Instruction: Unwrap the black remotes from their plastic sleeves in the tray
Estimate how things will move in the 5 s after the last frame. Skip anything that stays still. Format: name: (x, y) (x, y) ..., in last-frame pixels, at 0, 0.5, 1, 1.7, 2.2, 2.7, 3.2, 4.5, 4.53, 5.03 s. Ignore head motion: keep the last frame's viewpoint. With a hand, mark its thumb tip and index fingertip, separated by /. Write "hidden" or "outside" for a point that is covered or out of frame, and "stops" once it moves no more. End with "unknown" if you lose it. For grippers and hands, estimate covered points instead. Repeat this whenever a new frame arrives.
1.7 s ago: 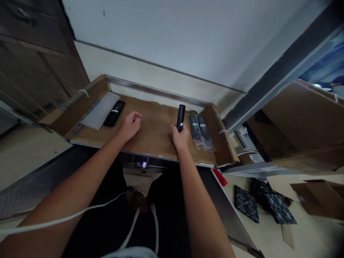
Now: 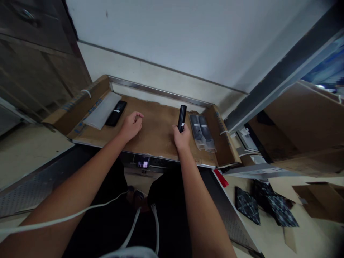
black remote with white label: (182, 120) (182, 119) (182, 119) (182, 119) (182, 120) (182, 119) (171, 120) (124, 115) stops
left hand: (141, 119)/(143, 118) (141, 119)/(143, 118) (141, 119)/(143, 118) (142, 119)/(143, 118) (141, 119)/(144, 118) (141, 119)/(143, 118) (149, 118)/(148, 121) (137, 133)/(133, 142) (137, 133)/(133, 142) (136, 128)/(131, 138)
right hand: (174, 125)/(176, 128) (174, 125)/(176, 127) (174, 125)/(176, 127) (174, 125)/(177, 127) (174, 125)/(176, 127) (174, 125)/(176, 128) (164, 126)/(170, 127) (124, 129)/(127, 116) (123, 130)/(126, 116) (170, 117)/(172, 113)

